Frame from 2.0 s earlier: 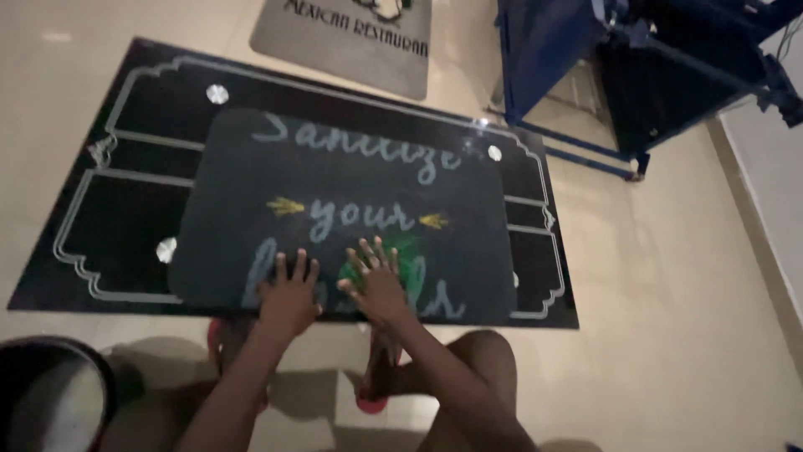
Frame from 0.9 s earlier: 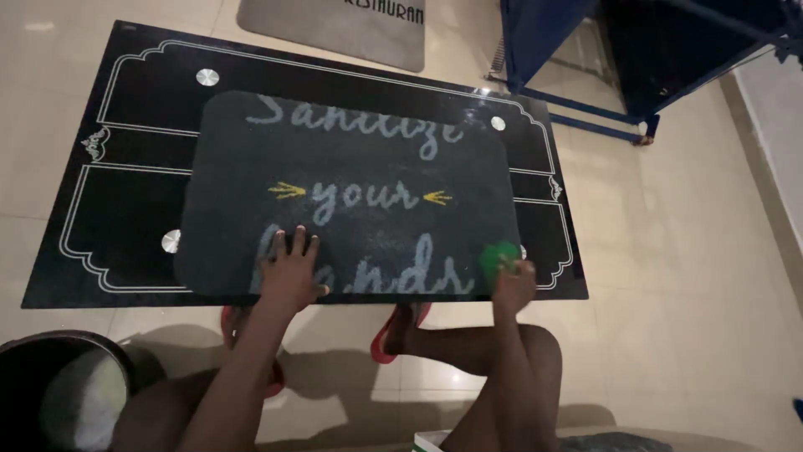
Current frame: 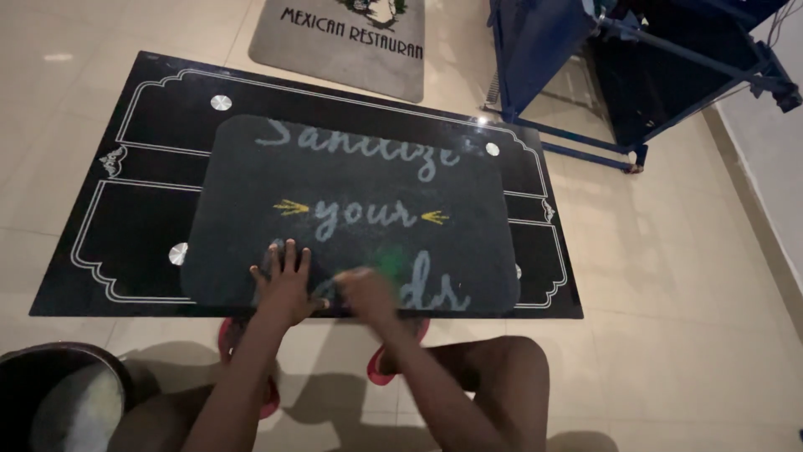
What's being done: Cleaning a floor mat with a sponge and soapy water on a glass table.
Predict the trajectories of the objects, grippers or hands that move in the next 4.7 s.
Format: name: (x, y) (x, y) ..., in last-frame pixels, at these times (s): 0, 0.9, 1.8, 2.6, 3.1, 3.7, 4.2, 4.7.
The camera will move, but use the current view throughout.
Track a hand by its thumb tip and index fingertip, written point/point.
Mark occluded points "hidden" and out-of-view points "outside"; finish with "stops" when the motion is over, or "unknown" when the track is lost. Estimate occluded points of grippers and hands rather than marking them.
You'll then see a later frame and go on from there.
green mesh sponge: (381, 270) (332, 264) (294, 258) (311, 235) (152, 247) (255, 255) (261, 287) (305, 286)
left hand: (325, 304)/(304, 250) (327, 290)/(322, 234) (317, 266)/(323, 241) (334, 238)/(338, 221) (141, 251)/(126, 243) (259, 264)/(252, 265) (303, 277)/(304, 272) (261, 249)/(272, 250)
right hand: (347, 285)/(346, 283) (327, 250)/(327, 246) (328, 253)/(337, 222) (351, 240)/(363, 219) (338, 236)/(349, 217) (412, 222)/(405, 225) (338, 233)/(336, 223) (308, 286)/(304, 278)

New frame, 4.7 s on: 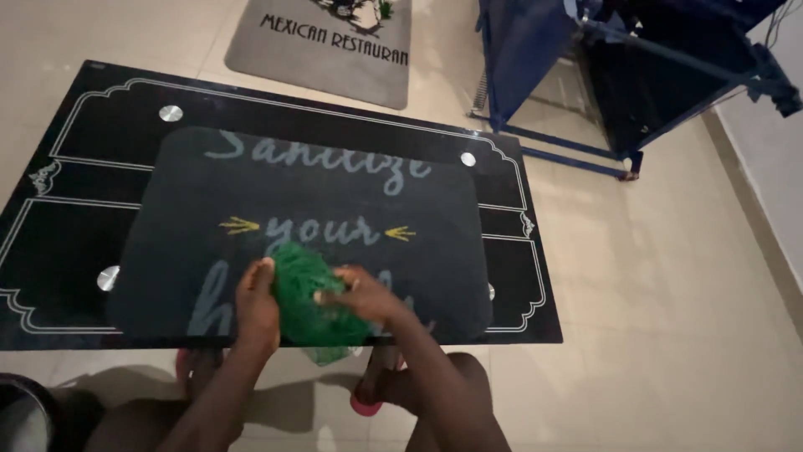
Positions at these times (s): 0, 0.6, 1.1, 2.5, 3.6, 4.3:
green mesh sponge: (314, 299) (300, 280) (321, 273) (360, 283) (336, 257) (377, 245)
left hand: (274, 258)/(284, 259) (270, 246)/(270, 237) (299, 244)/(298, 222) (350, 266)/(353, 276) (327, 247)/(333, 246) (330, 260)/(328, 257)
right hand: (317, 300)/(313, 290) (342, 319)/(320, 306) (335, 244)/(338, 246) (365, 247)/(365, 248) (345, 244)/(341, 236) (392, 228)/(386, 227)

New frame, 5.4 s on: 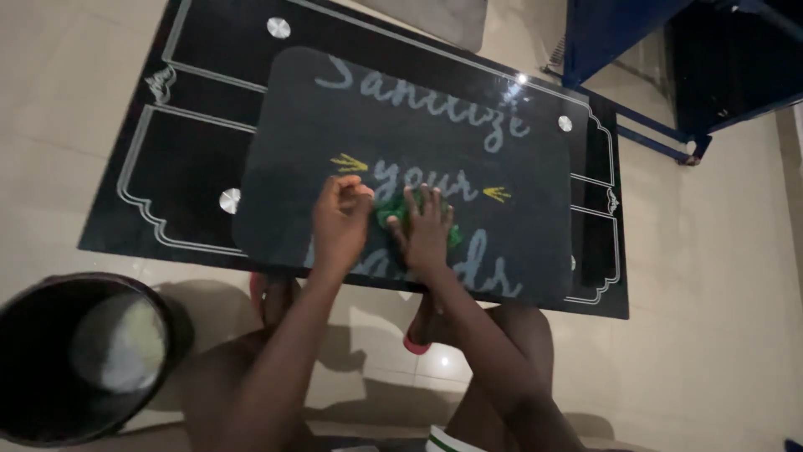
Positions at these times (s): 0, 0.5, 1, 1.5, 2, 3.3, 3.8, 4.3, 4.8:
green mesh sponge: (417, 222) (414, 204) (454, 197) (357, 200) (515, 240) (386, 239) (488, 251) (488, 230) (498, 219)
dark "Sanitize your hands" mat: (415, 180) (415, 180) (415, 180) (415, 180) (415, 180) (415, 180) (415, 180) (466, 183) (485, 164)
left hand: (369, 193)/(359, 181) (363, 257)/(343, 212) (358, 253)/(340, 215) (325, 244)/(311, 180) (329, 242)/(307, 191) (313, 243)/(266, 190) (348, 268)/(305, 198) (361, 262)/(310, 198) (356, 231)/(294, 184)
right hand: (389, 218)/(409, 187) (355, 189)/(350, 174) (466, 205)/(467, 205) (320, 226)/(317, 206) (503, 246)/(515, 244) (365, 261)/(375, 259) (496, 266)/(505, 255) (498, 235)/(510, 220) (496, 215)/(517, 203)

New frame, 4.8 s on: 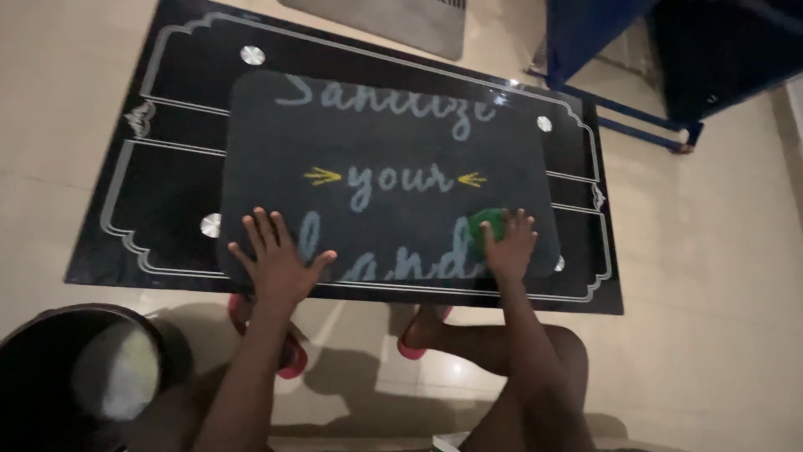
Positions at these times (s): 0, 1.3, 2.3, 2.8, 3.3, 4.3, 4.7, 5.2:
green mesh sponge: (489, 229) (507, 204) (506, 232) (405, 246) (370, 236) (393, 117) (303, 214) (158, 246)
dark "Sanitize your hands" mat: (391, 178) (387, 106) stops
left hand: (336, 254)/(272, 214) (320, 273)/(282, 216) (321, 240)/(299, 207) (316, 231)/(285, 206) (322, 230)/(291, 207) (394, 227)/(361, 201) (349, 239)/(349, 231) outside/(11, 229)
right hand: (485, 225)/(507, 211) (496, 220)/(503, 211) (509, 239)/(520, 238) (370, 258)/(360, 244) (387, 254)/(399, 256) (404, 98)/(412, 102) (339, 212)/(346, 202) (152, 243)/(167, 238)

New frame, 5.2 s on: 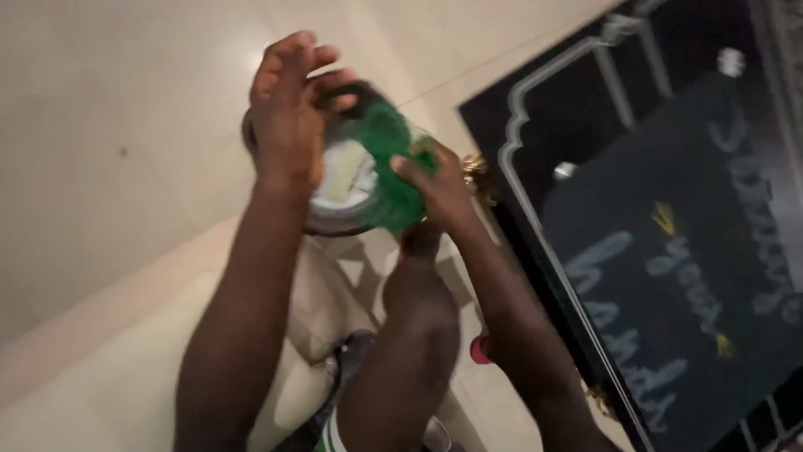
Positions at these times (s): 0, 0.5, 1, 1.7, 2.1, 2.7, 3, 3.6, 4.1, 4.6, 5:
green mesh sponge: (391, 163) (346, 120) (361, 117) (393, 110) (378, 126) (393, 122) (393, 121) (402, 119) (384, 135) (397, 116) (386, 124)
left hand: (296, 49)/(308, 41) (99, 2)/outside outside (355, 44)/(343, 48) (352, 85)/(363, 102) (377, 108)/(358, 89) (390, 124)/(370, 129) (381, 120)/(378, 121) (365, 137)/(355, 118) (376, 93)/(352, 69) (375, 114)/(365, 75)
right hand: (395, 162)/(401, 158) (354, 110)/(355, 97) (351, 112)/(352, 109) (414, 80)/(390, 76) (375, 113)/(365, 95) (389, 116)/(375, 116) (418, 118)/(399, 108) (404, 112)/(394, 105) (374, 125)/(362, 104) (390, 100)/(388, 117) (371, 168)/(373, 155)

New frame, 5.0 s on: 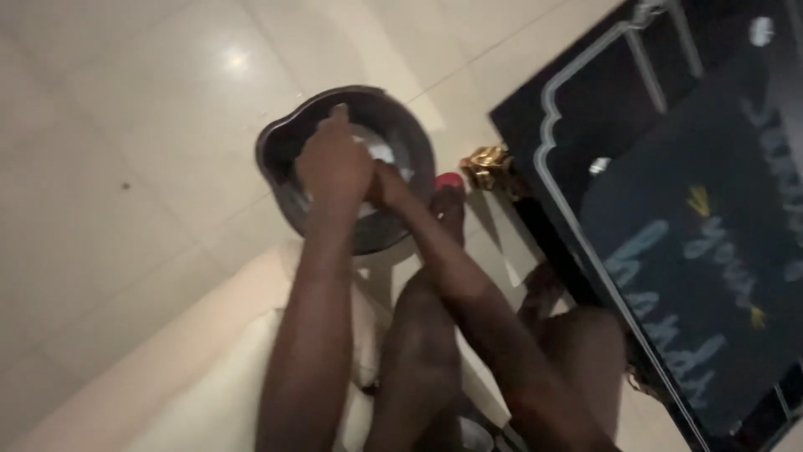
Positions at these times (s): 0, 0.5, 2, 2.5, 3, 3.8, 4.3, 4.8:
green mesh sponge: (367, 148) (354, 160) (572, 280) (622, 256) (639, 260) (627, 254) (612, 238) (636, 254)
left hand: (353, 142)/(337, 102) (339, 140)/(329, 137) (560, 282)/(561, 258) (626, 245)/(624, 234) (642, 214)/(631, 221) (674, 237)/(666, 243) (670, 251)/(666, 240) (647, 253)/(639, 237)
right hand: (358, 186)/(357, 172) (338, 174)/(358, 146) (581, 282)/(577, 273) (654, 260)/(640, 246) (689, 276)/(660, 247) (647, 238)/(629, 217) (615, 217)/(592, 201) (670, 249)/(690, 215)

